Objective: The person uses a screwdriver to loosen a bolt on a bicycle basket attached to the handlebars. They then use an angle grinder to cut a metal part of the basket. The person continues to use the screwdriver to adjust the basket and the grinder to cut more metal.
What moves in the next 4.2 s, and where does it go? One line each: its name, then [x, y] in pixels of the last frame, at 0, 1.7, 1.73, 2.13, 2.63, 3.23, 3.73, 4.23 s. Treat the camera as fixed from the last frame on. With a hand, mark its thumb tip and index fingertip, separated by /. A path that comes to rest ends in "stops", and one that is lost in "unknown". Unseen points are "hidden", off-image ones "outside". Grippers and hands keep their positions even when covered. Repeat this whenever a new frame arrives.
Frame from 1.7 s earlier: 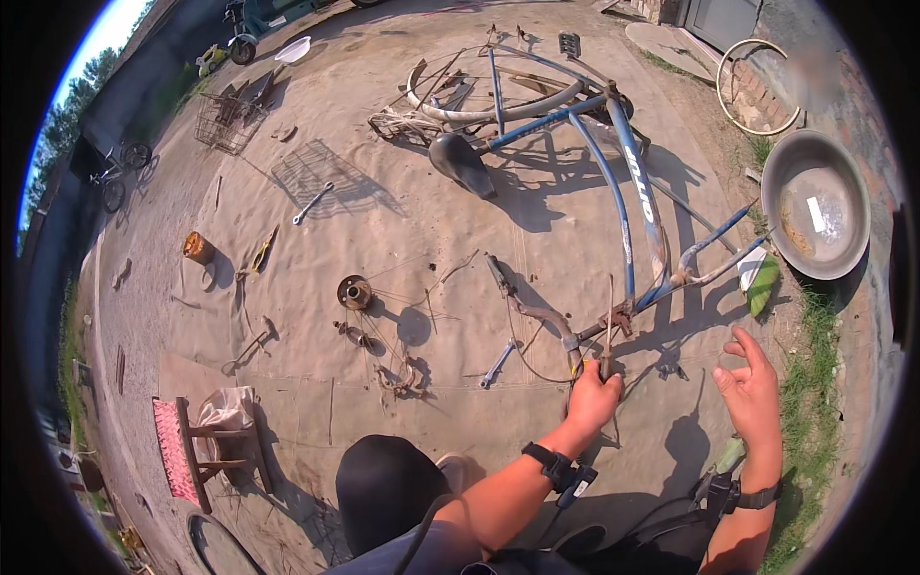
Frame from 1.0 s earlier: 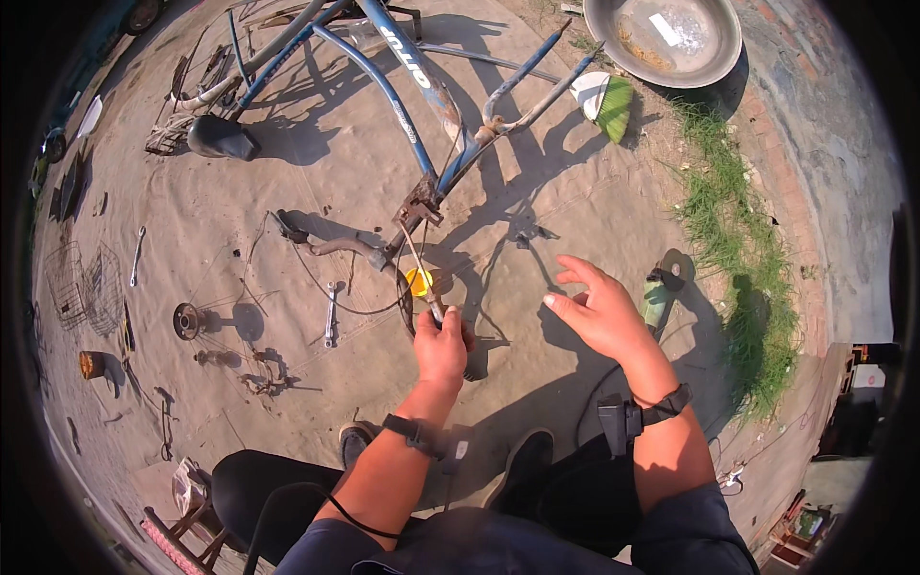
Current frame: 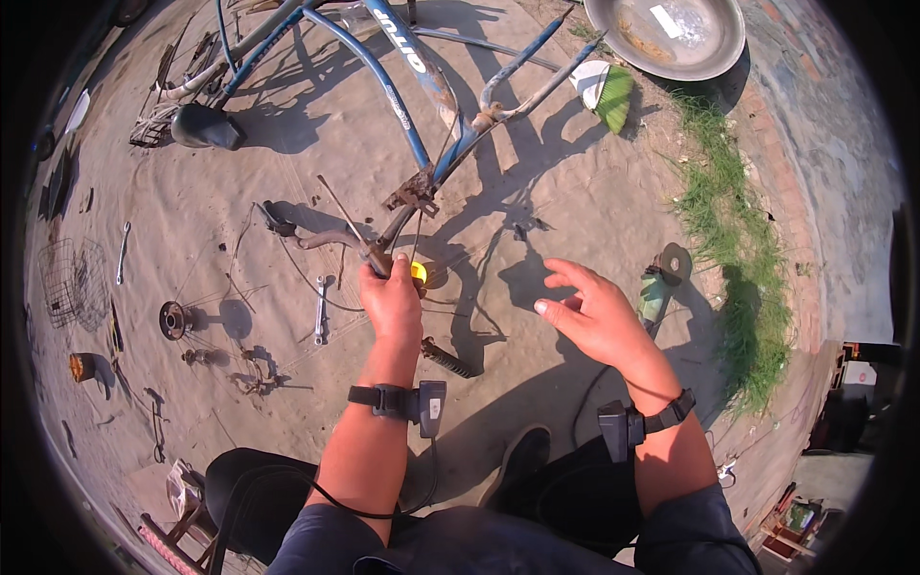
long screwdriver with dark handle: [358, 234] [342, 196] [339, 195] [391, 236] [480, 382] hidden hidden hidden
green angle grinder: [654, 293] [654, 293] [654, 293] [654, 293] [653, 298] [646, 284] [506, 271] [504, 277]
left hand: [398, 252]/[393, 259] [374, 215]/[369, 222] [368, 215]/[365, 223] [402, 276]/[390, 270] [459, 413]/[443, 398] [543, 365]/[525, 362] [517, 275]/[534, 275] [532, 288]/[533, 278]
right hand: [539, 308]/[549, 263] [581, 304]/[590, 254] [592, 297]/[601, 248] [693, 311]/[702, 304] [619, 331]/[637, 325] [628, 331]/[626, 323] [535, 354]/[547, 304] [514, 383]/[510, 343]

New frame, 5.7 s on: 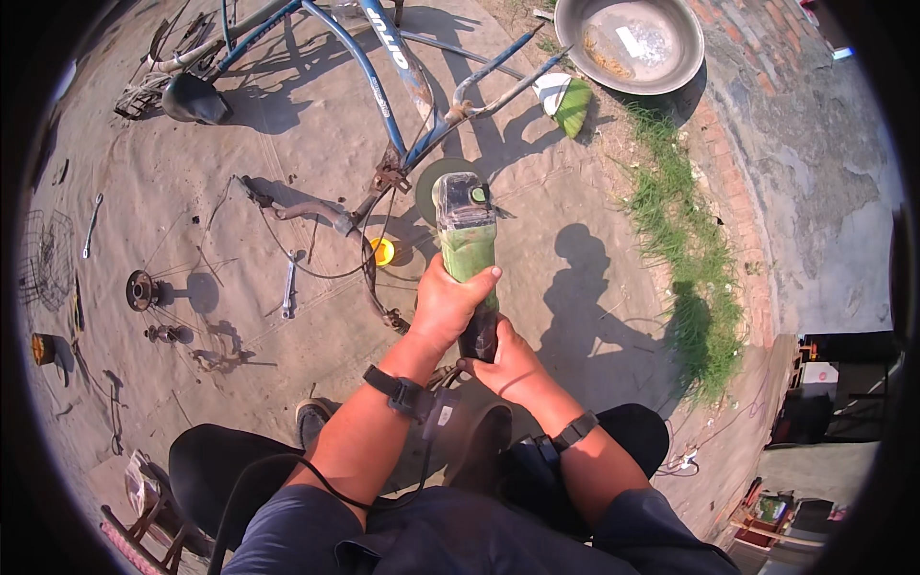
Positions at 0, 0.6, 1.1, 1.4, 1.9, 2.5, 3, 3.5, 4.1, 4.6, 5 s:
right hand: [459, 365]/[483, 313] [459, 344]/[464, 323] [455, 344]/[458, 318] [455, 344]/[457, 319] [453, 345]/[455, 322] [452, 344]/[452, 324] [452, 346]/[452, 321] [451, 347]/[452, 320] [451, 345]/[452, 320] [448, 350]/[454, 320] [462, 370]/[484, 312]

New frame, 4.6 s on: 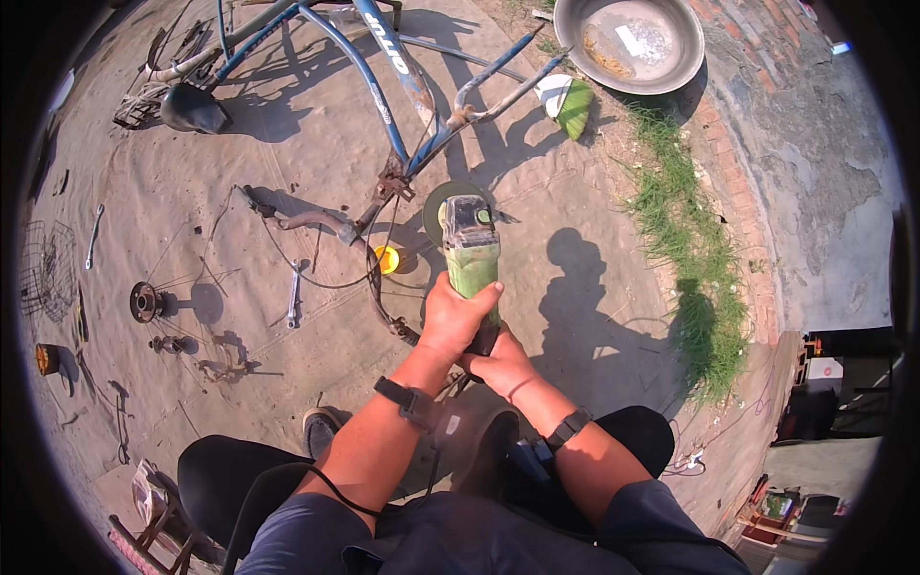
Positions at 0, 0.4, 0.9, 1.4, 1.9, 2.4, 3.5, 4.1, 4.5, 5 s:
green angle grinder: [470, 263] [465, 257] [453, 254] [445, 245] [436, 239] [430, 236] [430, 233] stops
left hand: [494, 285]/[474, 275] [490, 270]/[481, 269] [477, 264]/[471, 266] [470, 265]/[461, 260] [461, 266]/[437, 254] [457, 262]/[433, 253] [458, 258]/[431, 248] [454, 254]/[434, 247] stops
right hand: [456, 357]/[461, 327] [470, 377]/[491, 318] [472, 376]/[495, 312] [424, 333]/[438, 316] [414, 320]/[426, 303] [414, 318]/[421, 299] [409, 314]/[419, 295] stops

